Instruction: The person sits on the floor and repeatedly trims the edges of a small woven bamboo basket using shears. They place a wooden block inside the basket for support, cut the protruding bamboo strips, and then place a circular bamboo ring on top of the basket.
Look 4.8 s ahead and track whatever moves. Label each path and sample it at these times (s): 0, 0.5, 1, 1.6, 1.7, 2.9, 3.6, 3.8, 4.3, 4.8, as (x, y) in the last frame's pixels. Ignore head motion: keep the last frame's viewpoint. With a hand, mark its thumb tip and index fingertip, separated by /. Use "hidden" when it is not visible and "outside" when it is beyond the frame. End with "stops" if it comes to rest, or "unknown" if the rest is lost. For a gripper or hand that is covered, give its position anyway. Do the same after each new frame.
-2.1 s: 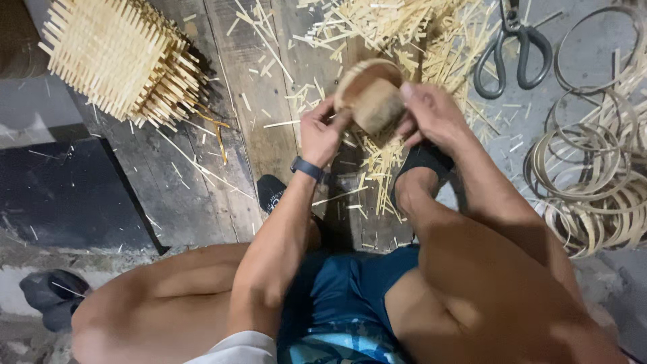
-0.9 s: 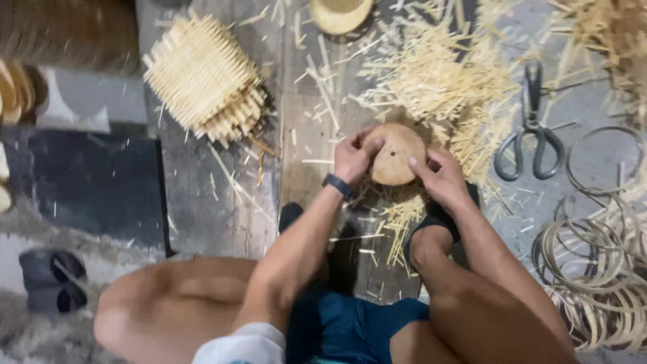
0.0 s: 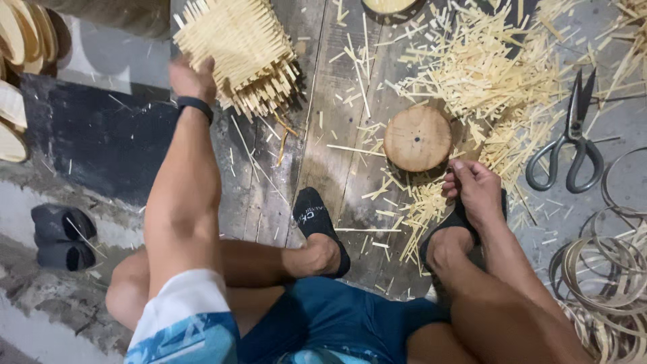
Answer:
woven bamboo basket piece: (233, 40) (205, 16) (415, 141) (403, 150) (401, 150) (438, 171) (438, 171) (438, 171) (422, 147) (421, 147)
thin bamboo ring: (631, 184) (631, 184) (631, 184) (631, 184) (631, 184) (472, 216) (441, 146) (436, 143) (417, 138) (418, 133)
left hand: (210, 59)/(193, 52) (195, 42)/(189, 48) (379, 143)/(371, 129) (375, 155)/(360, 135) (375, 155)/(360, 134) (434, 127)/(427, 189) (412, 114)/(398, 133) (399, 111)/(393, 132) (386, 135)/(383, 127) (388, 135)/(383, 130)
right hand: (457, 165)/(450, 167) (459, 165)/(450, 165) (449, 153)/(455, 144) (528, 170)/(540, 163) (577, 182)/(596, 178) (441, 210)/(457, 207) (513, 139)/(498, 168) (496, 144)/(480, 157) (455, 143)/(463, 138) (453, 142)/(461, 138)

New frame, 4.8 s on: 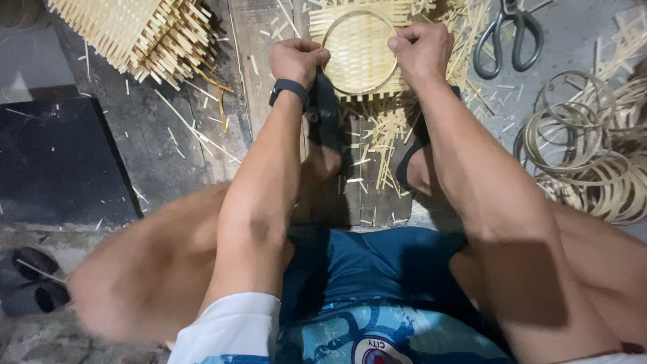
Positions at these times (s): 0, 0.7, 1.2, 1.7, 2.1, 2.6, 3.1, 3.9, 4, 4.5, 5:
woven bamboo basket piece: (360, 51) (361, 53) (371, 55) (367, 56) (363, 53) (353, 57) (376, 43) (385, 38) (384, 51) (374, 44) (376, 47)
thin bamboo ring: (359, 52) (362, 60) (370, 66) (369, 69) (365, 61) (355, 64) (373, 44) hidden hidden hidden hidden
large metal shears: (508, 18) (508, 18) (508, 18) (508, 18) (508, 18) (508, 18) (508, 18) (506, 30) (492, 61) (435, 51) (435, 44)
left hand: (325, 51)/(318, 48) (327, 52)/(321, 45) (365, 7)/(361, 12) (369, 3)/(361, 17) outside (331, 30)/(324, 50) (372, 27)/(365, 3) (391, 74)/(366, 20) (389, 85)/(375, 25) (391, 70)/(363, 25) (379, 73)/(371, 28)
right hand: (391, 38)/(398, 30) (392, 37)/(402, 31) (356, 90)/(355, 107) (382, 20)/(390, 31) outside/(363, 3) (335, 10)/(349, 15) outside (488, 71)/(494, 58) (470, 86)/(490, 83) (452, 80)/(471, 65) (443, 67)/(469, 41)

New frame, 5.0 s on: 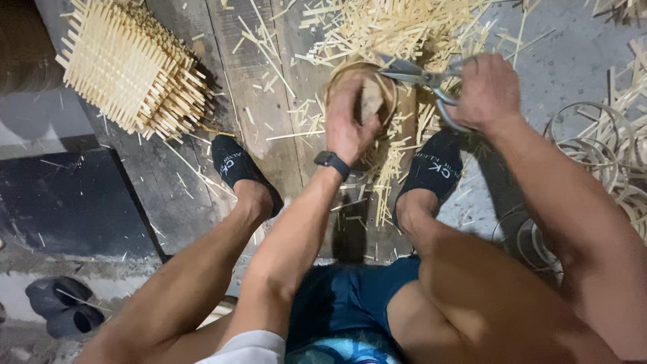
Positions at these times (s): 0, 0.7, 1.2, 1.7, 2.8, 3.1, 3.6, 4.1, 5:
round wooden mold block with handle: (370, 97) (360, 101) (362, 96) (365, 97) (366, 97) (355, 99) (380, 124) (369, 116) (385, 123)
woven bamboo basket piece: (363, 96) (362, 96) (362, 96) (363, 97) (363, 94) (360, 97) (386, 109) (368, 122) (375, 102)
large metal shears: (431, 80) (430, 83) (414, 79) (417, 79) (416, 82) (444, 71) (505, 41) stops
left hand: (371, 116)/(358, 76) (380, 125)/(375, 91) (369, 130)/(380, 109) (364, 121)/(353, 77) (367, 127)/(382, 101) (356, 105)/(344, 76) (372, 84)/(373, 75) (338, 120)/(346, 115) (360, 87)/(359, 96)
right hand: (442, 100)/(468, 72) (440, 91)/(463, 77) (438, 97)/(466, 79) (448, 93)/(465, 84) (439, 100)/(469, 77) (461, 93)/(475, 87) (406, 108)/(410, 101) (400, 121)/(399, 120) (380, 129)/(386, 118)

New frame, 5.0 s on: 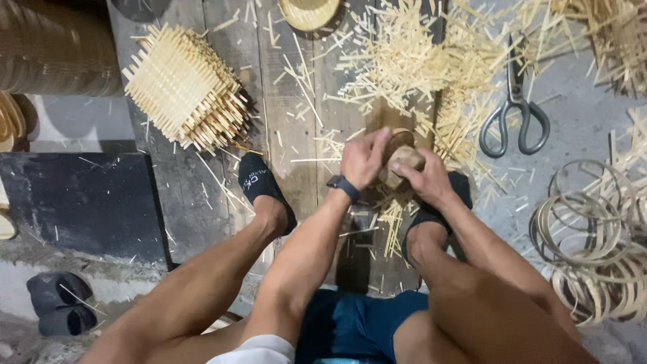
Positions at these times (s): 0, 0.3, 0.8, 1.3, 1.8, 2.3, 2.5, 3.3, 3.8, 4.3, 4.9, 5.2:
round wooden mold block with handle: (402, 164) (423, 160) (381, 151) (374, 146) stops
woven bamboo basket piece: (396, 144) (348, 98) outside outside outside outside outside outside outside hidden hidden hidden
woven bamboo basket piece: (176, 83) (176, 83) (176, 83) (178, 76) (202, 71) (373, 149) (371, 152) (375, 161) stops
thin bamboo ring: hidden hidden hidden hidden hidden hidden hidden (591, 211) (506, 261) (405, 207) (383, 166) (372, 150)
left hand: (383, 130)/(381, 137) (316, 74)/(318, 84) (368, 132)/(367, 130) (170, 106)/(164, 102) (171, 89)/(171, 90) (342, 156)/(330, 147) (337, 160)/(325, 146) (308, 139)/(289, 120) (446, 180)/(459, 196) (346, 122)/(384, 155) (338, 111)/(340, 122) (321, 114)/(333, 119)
right hand: (397, 168)/(403, 160) (437, 166)/(427, 159) (401, 149)/(398, 143) (419, 155)/(412, 157) (419, 145)/(413, 154) (401, 155)/(412, 151) (397, 160)/(410, 154) (592, 229)/(605, 223) (489, 197)/(506, 197) (392, 158)/(391, 145) (430, 119)/(423, 156) (416, 143)/(422, 137)

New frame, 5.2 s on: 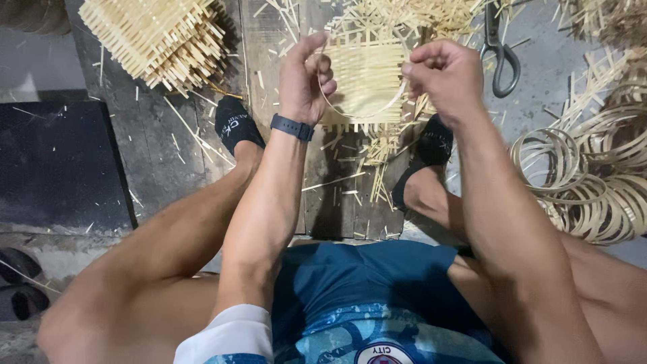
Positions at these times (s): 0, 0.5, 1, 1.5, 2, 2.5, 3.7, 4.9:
round wooden mold block with handle: (357, 87) (357, 87) (357, 87) (357, 87) (357, 87) (357, 87) (357, 87) (368, 80)
woven bamboo basket piece: (364, 81) (359, 86) (361, 87) (362, 90) (374, 91) (374, 94) (361, 83) (368, 73)
thin bamboo ring: (362, 77) (358, 89) (361, 88) (362, 90) (370, 93) (371, 96) hidden hidden
large metal shears: (493, 45) (493, 45) (493, 45) (493, 45) (493, 45) (493, 45) (489, 48) (420, 76)
left hand: (310, 38)/(321, 43) (326, 86)/(319, 82) (330, 85)/(324, 83) (332, 86)/(326, 83) (373, 59)/(370, 49) (372, 54)/(364, 62) (353, 119)/(347, 100) (377, 99)/(371, 66)
right hand: (406, 67)/(411, 62) (391, 84)/(393, 77) (390, 83)/(394, 79) (390, 87)/(396, 80) (354, 119)/(352, 135) (356, 126)/(354, 140) (472, 86)/(491, 73) (434, 93)/(449, 74)

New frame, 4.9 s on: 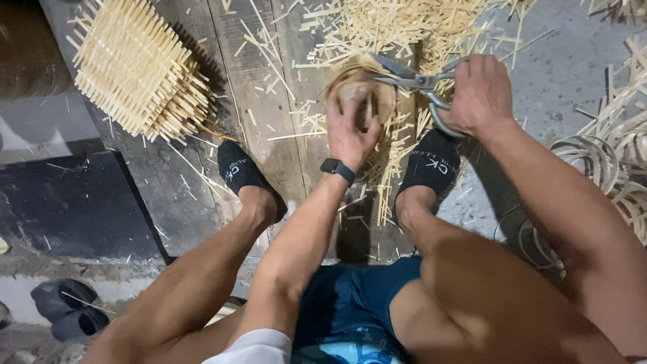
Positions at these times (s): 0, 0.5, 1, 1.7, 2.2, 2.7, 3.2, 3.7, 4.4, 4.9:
round wooden mold block with handle: (362, 101) (369, 101) (360, 103) (355, 101) (361, 105) (357, 105) (352, 109) (369, 133) (360, 119) (382, 116)
woven bamboo basket piece: (361, 93) (365, 101) (360, 99) (355, 102) (359, 101) (356, 105) (357, 105) (377, 119) (363, 118) (373, 97)
large metal shears: (425, 82) (420, 84) (430, 86) (420, 82) (415, 84) (407, 82) (492, 60) (499, 59) stops
left hand: (374, 119)/(362, 87) (364, 122)/(355, 83) (378, 124)/(370, 85) (372, 130)/(361, 91) (359, 133)/(371, 87) (368, 131)/(380, 102) (363, 106)/(318, 72) (361, 98)/(362, 88) (344, 138)/(349, 134) (357, 108)/(358, 96)
right hand: (442, 100)/(458, 76) (447, 100)/(466, 86) (446, 97)/(464, 88) (444, 97)/(457, 86) (435, 100)/(455, 75) (433, 100)/(457, 81) (478, 91)/(509, 76) (393, 115)/(397, 108) (387, 128)/(393, 130) (376, 123)/(398, 103)

